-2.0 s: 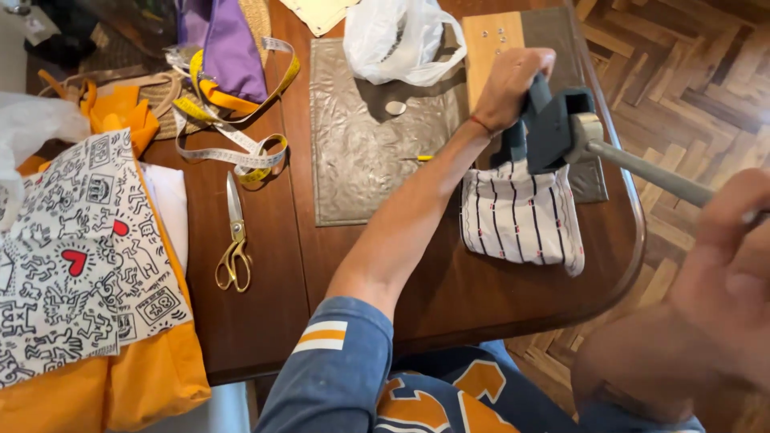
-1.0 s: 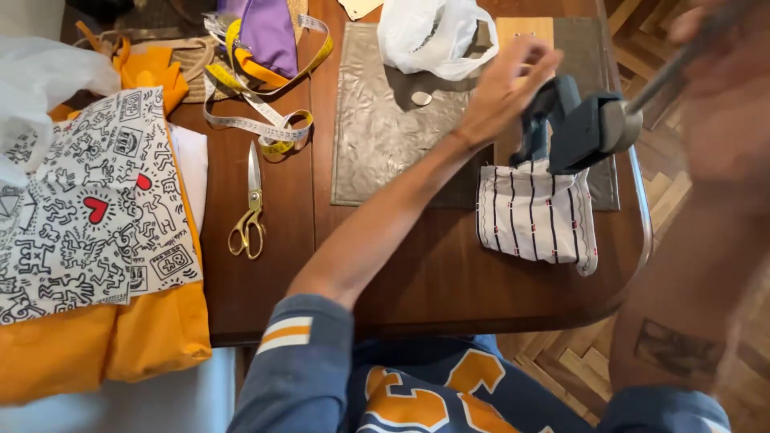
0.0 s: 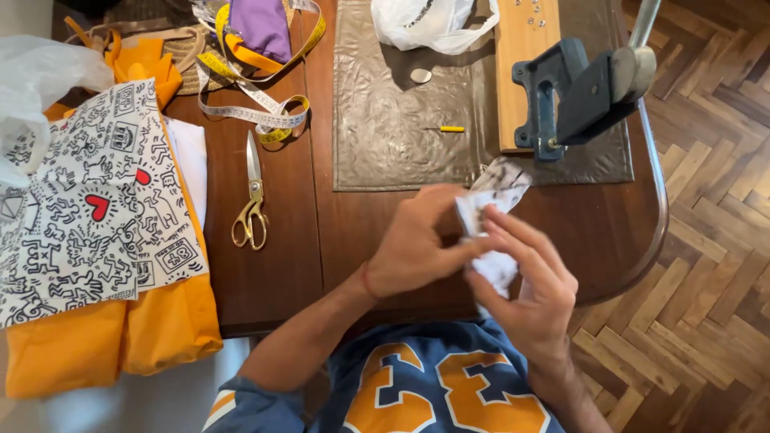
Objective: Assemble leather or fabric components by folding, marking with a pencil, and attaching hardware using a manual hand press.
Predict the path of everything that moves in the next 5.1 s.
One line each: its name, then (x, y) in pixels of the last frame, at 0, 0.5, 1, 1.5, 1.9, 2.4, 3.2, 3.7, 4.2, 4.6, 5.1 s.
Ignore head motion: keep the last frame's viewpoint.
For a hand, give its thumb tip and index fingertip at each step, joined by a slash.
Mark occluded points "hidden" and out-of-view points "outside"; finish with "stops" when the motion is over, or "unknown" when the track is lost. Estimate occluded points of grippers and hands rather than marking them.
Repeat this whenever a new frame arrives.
white striped fabric pouch: (491, 229) (421, 255) (372, 246) (379, 247) (381, 237) (366, 237) (358, 220) (370, 221) (382, 231) (352, 215) (330, 235)
left hand: (492, 247)/(488, 212) (398, 230)/(387, 236) (352, 209)/(338, 204) (398, 212)/(393, 198) (395, 196)/(397, 182) (386, 201)/(392, 180) (383, 173)/(387, 174) (385, 170)/(387, 174) (383, 189)/(384, 174) (359, 198)/(370, 199) (358, 228)/(371, 220)
right hand: (476, 260)/(490, 228) (474, 244)/(470, 238) (431, 232)/(415, 217) (414, 206)/(413, 201) (435, 43)/(422, 39) (444, 25)/(459, 24) (402, 170)/(391, 162) (398, 180)/(405, 165) (393, 177)/(389, 171) (384, 197)/(381, 197) (396, 215)/(394, 218)

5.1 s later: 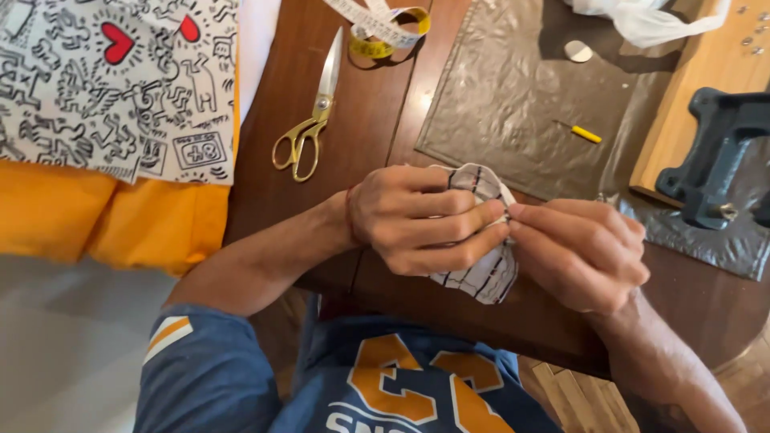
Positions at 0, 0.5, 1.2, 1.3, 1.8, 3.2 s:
white striped fabric pouch: (479, 247) (485, 274) (513, 279) (518, 271) (493, 256) (498, 250)
left hand: (488, 237)/(502, 230) (495, 244)/(511, 250) (503, 237)/(503, 243) (502, 235)/(504, 241) (497, 250)/(509, 256) (503, 267)/(513, 275)
right hand: (522, 230)/(514, 231) (525, 257)/(517, 243) (530, 248)/(522, 231) (536, 246)/(522, 228) (505, 272)/(522, 250) (542, 277)/(527, 264)

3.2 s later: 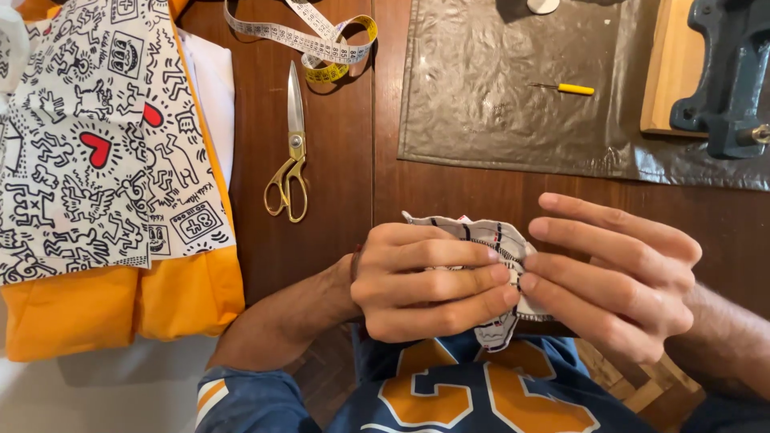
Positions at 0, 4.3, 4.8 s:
white striped fabric pouch: (491, 271) (473, 200) (456, 223)
left hand: (496, 294)/(512, 295) (451, 237)/(449, 226) (480, 269)/(490, 270)
right hand: (545, 289)/(528, 276) (525, 267)/(495, 217) (512, 273)/(511, 246)

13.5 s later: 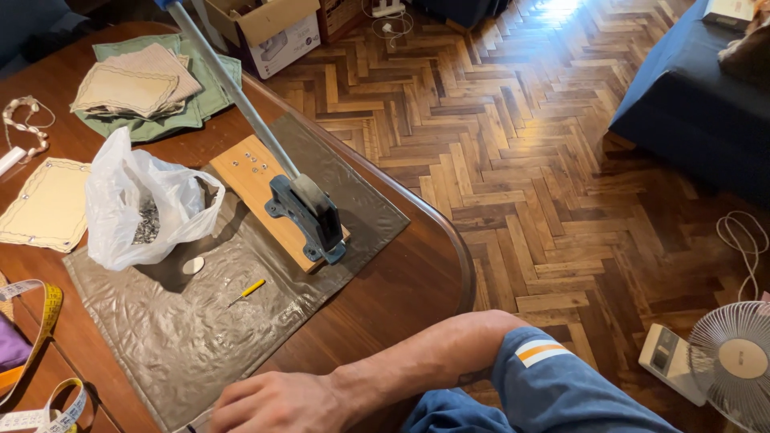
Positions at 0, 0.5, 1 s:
white striped fabric pouch: (196, 425) (199, 432) outside

